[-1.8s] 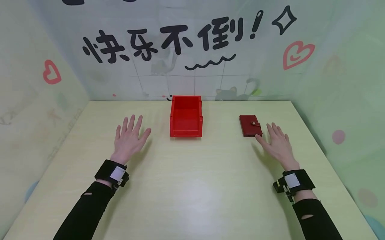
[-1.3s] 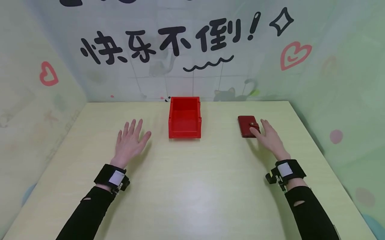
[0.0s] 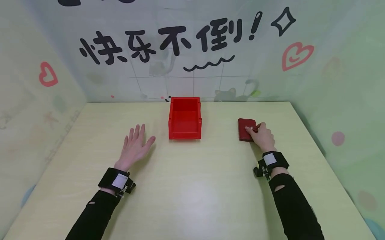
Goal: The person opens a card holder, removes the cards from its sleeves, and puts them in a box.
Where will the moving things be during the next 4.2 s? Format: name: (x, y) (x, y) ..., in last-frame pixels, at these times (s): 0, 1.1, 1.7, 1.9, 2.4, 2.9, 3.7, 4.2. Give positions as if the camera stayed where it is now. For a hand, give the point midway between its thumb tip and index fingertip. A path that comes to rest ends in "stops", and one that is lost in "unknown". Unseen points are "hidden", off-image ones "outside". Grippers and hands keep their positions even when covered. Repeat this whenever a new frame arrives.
dark red card holder: (247, 130) (228, 146) (215, 155) (211, 159) (200, 163) stops
left hand: (148, 131) (173, 151) (184, 156) (185, 157) (189, 160) stops
right hand: (248, 128) (229, 146) (217, 152) (212, 156) (202, 162) (197, 163) (202, 161) (215, 159)

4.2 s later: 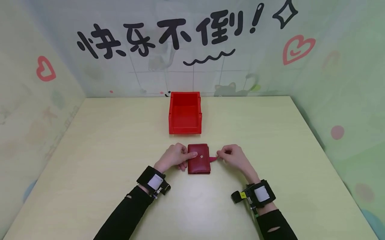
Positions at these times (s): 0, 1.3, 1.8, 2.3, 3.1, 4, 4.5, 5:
dark red card holder: (199, 159) (200, 160) (200, 159) (199, 161) (189, 160) stops
left hand: (190, 156) (199, 148) (200, 145) (190, 144) (176, 150) (180, 154) (186, 151) (187, 149)
right hand: (216, 154) (207, 159) (206, 154) stops

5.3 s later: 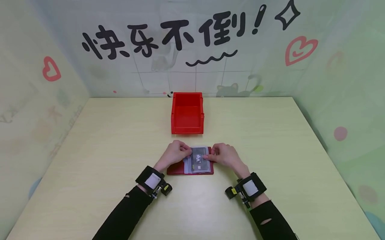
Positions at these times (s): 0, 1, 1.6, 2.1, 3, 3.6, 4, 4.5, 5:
dark red card holder: (191, 161) (190, 161) (190, 161) (193, 161) (191, 161) (203, 161) stops
black VIP card: (199, 159) (198, 159) (194, 159) (189, 158) (182, 143) (186, 122) (190, 116) (194, 119) (195, 120)
left hand: (189, 150) (191, 156) (189, 153) (188, 154) (180, 139) (182, 118) (186, 111) (188, 116) (191, 120)
right hand: (205, 156) (205, 156) (205, 156) (206, 156) (206, 156) (217, 156) stops

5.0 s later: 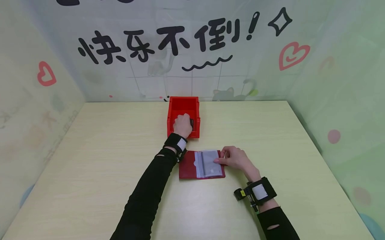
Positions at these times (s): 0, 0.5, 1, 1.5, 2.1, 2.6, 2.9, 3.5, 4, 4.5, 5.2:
left hand: (187, 124) (190, 127) (187, 125) (198, 154) (198, 158) (197, 158) (194, 156) (195, 158) (194, 152) (191, 149) (188, 154)

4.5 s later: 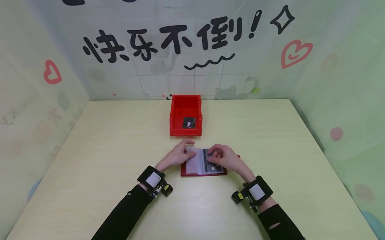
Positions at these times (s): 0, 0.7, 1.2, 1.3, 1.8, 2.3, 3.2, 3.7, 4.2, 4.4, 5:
left hand: (193, 147) (190, 151) (198, 155) (199, 155) (201, 153) (201, 157) (204, 158) (201, 158) stops

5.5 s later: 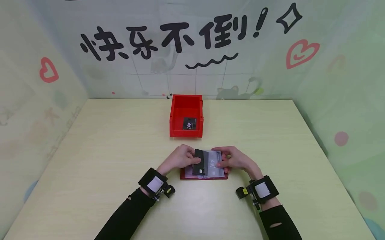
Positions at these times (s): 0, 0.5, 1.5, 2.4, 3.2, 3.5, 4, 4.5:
plain black chip card: (200, 162) (194, 160) (189, 131) (191, 122) (191, 121) (193, 122) (194, 125) (194, 126)
left hand: (195, 159) (190, 153) (182, 128) (185, 116) (187, 119) (189, 126) stops

